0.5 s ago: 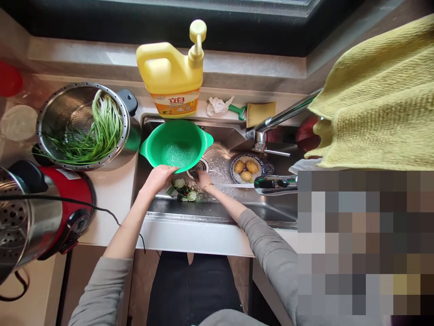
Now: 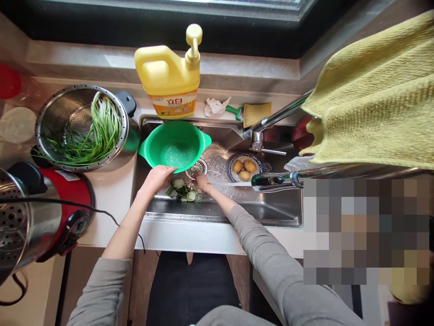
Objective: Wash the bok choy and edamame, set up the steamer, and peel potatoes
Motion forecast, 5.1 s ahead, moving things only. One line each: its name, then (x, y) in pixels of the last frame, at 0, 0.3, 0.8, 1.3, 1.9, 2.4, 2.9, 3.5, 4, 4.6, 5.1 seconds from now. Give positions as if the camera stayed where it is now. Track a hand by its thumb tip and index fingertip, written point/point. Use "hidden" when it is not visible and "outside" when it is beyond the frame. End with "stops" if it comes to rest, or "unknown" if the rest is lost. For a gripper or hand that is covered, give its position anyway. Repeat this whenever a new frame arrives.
green plastic colander: (175, 146) (174, 146) (175, 146) (175, 147) (175, 148) (175, 147) (176, 147) (175, 147) (176, 147) (179, 150) (199, 155)
round metal drain strainer: (198, 169) (198, 169) (205, 177) (209, 178) (208, 178) (204, 175) (199, 170) (199, 170) (197, 170) (200, 172) hidden
left hand: (169, 174)/(176, 171) (169, 174)/(177, 171) (169, 174)/(176, 170) (170, 174)/(177, 171) (169, 174)/(176, 171) (169, 175)/(177, 171) (168, 175)/(176, 172) (167, 175)/(176, 171) (168, 174)/(176, 171) (176, 178)/(181, 177) (187, 170)/(189, 170)
right hand: (193, 181)/(193, 178) (196, 170)/(195, 167) (207, 177)/(206, 176) (205, 178)/(207, 176) (204, 178)/(203, 174) (199, 180)/(199, 178) (193, 182)/(190, 174) (198, 177)/(195, 169) (196, 168)/(195, 166) (187, 187)/(186, 178) (187, 184)/(188, 179)

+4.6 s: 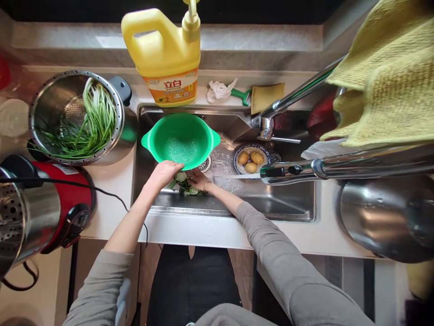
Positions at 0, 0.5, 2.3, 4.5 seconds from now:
green plastic colander: (180, 141) (200, 146) (192, 147) (219, 157)
bunch of green vegetable scraps: (186, 185) (189, 185) (186, 186) (172, 186)
left hand: (177, 171)/(182, 169) (189, 162)/(192, 162) (186, 168)/(189, 169) (147, 193)/(159, 180)
right hand: (190, 180)/(188, 171) (190, 177)/(191, 171) (191, 187)/(186, 179) (169, 186)/(173, 173)

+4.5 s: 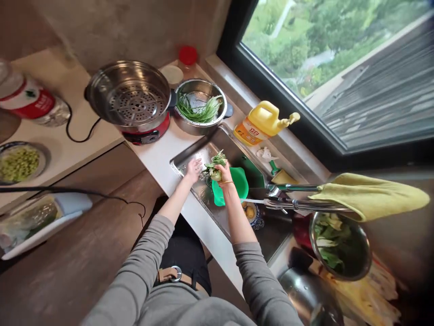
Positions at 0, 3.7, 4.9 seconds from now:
bunch of green vegetable scraps: (216, 167) (46, 217) (46, 217)
white hanging trash bin with liner: (42, 220) (34, 223) (33, 221)
left hand: (194, 158)/(203, 159) (59, 228)/(65, 227) (49, 230)/(58, 230)
right hand: (215, 165)/(220, 162) (72, 194)/(72, 193) unknown

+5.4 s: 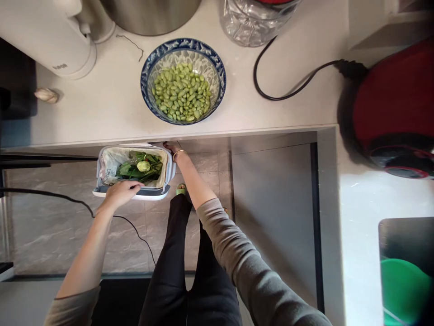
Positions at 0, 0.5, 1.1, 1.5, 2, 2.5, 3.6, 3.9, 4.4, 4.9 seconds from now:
left hand: (139, 185)/(143, 186) (140, 185)/(144, 185) (141, 185)/(145, 184) (142, 185)/(146, 184) (142, 185)/(145, 184) (142, 184)/(145, 184) (141, 184)/(145, 185) (145, 183)/(148, 183) (126, 177)/(130, 167) (110, 165)/(107, 161)

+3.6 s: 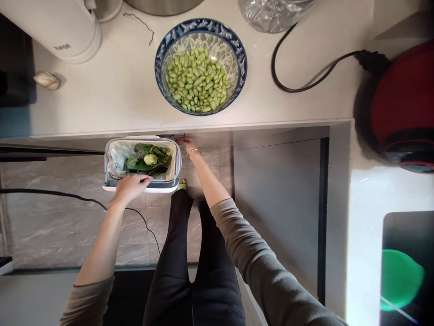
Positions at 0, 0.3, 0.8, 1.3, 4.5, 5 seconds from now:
white hanging trash bin with liner: (142, 164) (145, 164) (150, 163) (155, 164) (114, 161) (114, 161)
left hand: (147, 179)/(151, 179) (152, 178)/(154, 178) (133, 171)/(136, 161) (115, 159)/(111, 154) outside outside
right hand: (176, 142)/(176, 142) (180, 145)/(178, 146) (164, 168)/(164, 163) (174, 161)/(168, 150) outside outside

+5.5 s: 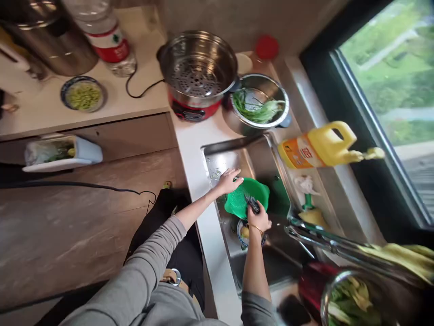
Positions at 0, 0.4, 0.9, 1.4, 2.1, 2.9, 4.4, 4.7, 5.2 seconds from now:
steel wool scrubber: (253, 205) (232, 171) (112, 139) (110, 135) (108, 131) (110, 139) (107, 131) (107, 131) (111, 138)
right hand: (249, 203)/(257, 201) (223, 175)/(233, 170) (114, 143)/(114, 138) (115, 139)/(104, 135) (116, 138)/(104, 132) (117, 140)/(106, 134) stops

